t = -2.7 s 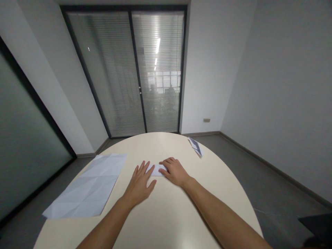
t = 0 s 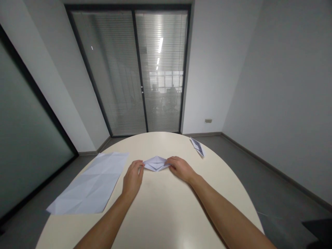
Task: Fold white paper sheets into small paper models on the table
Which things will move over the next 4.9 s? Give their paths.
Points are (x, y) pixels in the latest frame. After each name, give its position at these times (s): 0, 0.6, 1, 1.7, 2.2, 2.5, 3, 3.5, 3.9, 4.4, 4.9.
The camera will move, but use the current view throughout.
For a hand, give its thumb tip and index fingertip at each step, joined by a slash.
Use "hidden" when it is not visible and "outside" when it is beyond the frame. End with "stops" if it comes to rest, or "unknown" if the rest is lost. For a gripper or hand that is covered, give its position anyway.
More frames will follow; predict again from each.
white folded paper boat: (156, 164) (176, 143) (185, 146) (190, 144) stops
creased white paper sheet: (93, 182) (93, 182) (93, 182) (93, 182) (90, 182) (91, 181) (93, 180) (92, 180) (108, 172) (155, 172) (160, 174)
left hand: (142, 168)/(145, 166) (141, 170)/(143, 164) (142, 170)/(143, 165) (139, 170)/(140, 163) (121, 169)/(116, 169) (121, 169)/(117, 171) (122, 171)/(119, 172) (115, 165)/(114, 169) (138, 166)/(140, 162) (172, 198)/(178, 192) (158, 177)/(155, 165)
right hand: (172, 166)/(165, 164) (182, 153)/(179, 150) (191, 154)/(186, 151) (189, 154)/(186, 151) (169, 166)/(167, 161) (170, 166)/(167, 160) (170, 167)/(167, 161) (170, 167)/(167, 161) (170, 164)/(168, 159) (170, 153)/(166, 151) (161, 169)/(165, 158)

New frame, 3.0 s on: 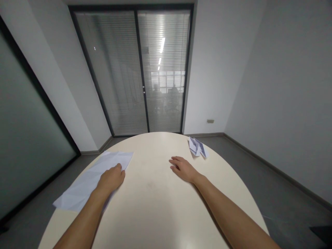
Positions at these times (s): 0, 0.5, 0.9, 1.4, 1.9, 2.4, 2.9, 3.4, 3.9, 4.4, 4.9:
creased white paper sheet: (94, 179) (93, 179) (110, 171) (157, 172) (162, 174) (159, 173) (158, 172) (160, 172) (158, 175) (158, 175) (159, 172)
left hand: (123, 171)/(120, 171) (116, 164)/(115, 168) (140, 166)/(141, 161) (175, 199)/(180, 193) (160, 177)/(157, 165) (155, 165)/(153, 158) (152, 164)/(149, 157) (151, 165)/(149, 158) (151, 166)/(152, 160) (155, 170)/(154, 162) (161, 174)/(156, 161)
right hand: (172, 167)/(169, 161) (172, 167)/(169, 161) (172, 164)/(170, 159) (172, 153)/(168, 151) (163, 169)/(167, 158) (159, 163)/(163, 154) (164, 155)/(169, 147) (166, 160)/(171, 153) (156, 167)/(158, 158) (157, 168)/(160, 157) (161, 164)/(163, 158)

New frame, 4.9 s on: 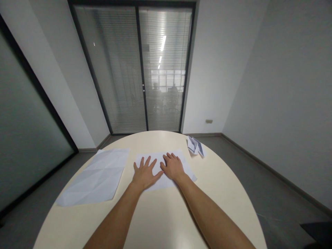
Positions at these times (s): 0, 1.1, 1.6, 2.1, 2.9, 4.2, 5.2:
creased white paper sheet: (160, 171) (160, 168) (160, 168) (160, 168) (158, 164) (159, 157) (155, 154)
left hand: (162, 172)/(157, 160) (155, 161)/(153, 163) (156, 162)/(154, 163) (155, 167)/(152, 158) (151, 167)/(146, 160) (157, 168)/(154, 161) (155, 170)/(155, 163)
right hand: (161, 163)/(163, 157) (162, 161)/(163, 157) (161, 161)/(163, 158) (165, 160)/(169, 153) (168, 159)/(170, 153) (165, 160)/(163, 159) (159, 170)/(157, 163)

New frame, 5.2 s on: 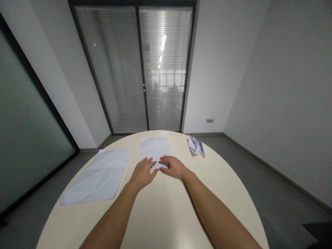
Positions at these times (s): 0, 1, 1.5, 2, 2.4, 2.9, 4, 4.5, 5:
creased white paper sheet: (156, 153) (157, 153) (157, 152) (155, 153) (156, 155) (158, 158) (160, 169) stops
left hand: (157, 169)/(156, 162) (146, 158)/(144, 156) (144, 157)/(143, 159) (142, 155)/(141, 156) (143, 157)/(139, 151) (152, 166)/(152, 158) (156, 168)/(158, 160) (155, 167)/(154, 159) (158, 171)/(160, 162)
right hand: (160, 169)/(158, 162) (171, 154)/(174, 157) (171, 152)/(171, 152) (172, 151)/(172, 151) (173, 153)/(173, 149) (173, 154)/(173, 150) (161, 168)/(159, 159) (165, 161)/(165, 156) (163, 164)/(164, 156)

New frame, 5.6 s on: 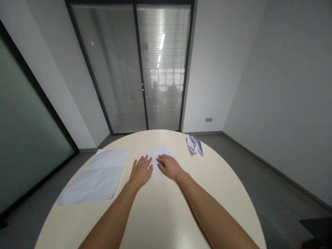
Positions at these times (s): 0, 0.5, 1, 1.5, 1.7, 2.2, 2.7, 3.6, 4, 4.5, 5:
creased white paper sheet: (156, 163) (158, 161) (158, 161) (158, 161) (158, 161) (158, 161) (159, 158) (158, 156) (157, 156) (157, 156) (155, 159)
right hand: (159, 164)/(156, 159) (166, 158)/(164, 156) (160, 163)/(160, 157) (164, 159)/(165, 156) (161, 163)/(160, 157) (156, 180)/(155, 162) (155, 175)/(154, 168) (160, 159)/(161, 161) (161, 161)/(159, 158) (162, 164)/(159, 160) (160, 163)/(159, 163)

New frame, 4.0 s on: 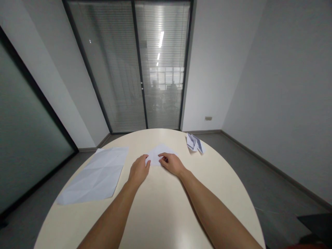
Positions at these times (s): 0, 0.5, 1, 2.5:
left hand: (149, 160)/(148, 157) (149, 163)/(153, 161) (151, 164)/(151, 159) (154, 166)/(156, 165)
right hand: (161, 160)/(158, 156) (161, 162)/(158, 159) (159, 162)/(158, 161) (161, 169)/(159, 163)

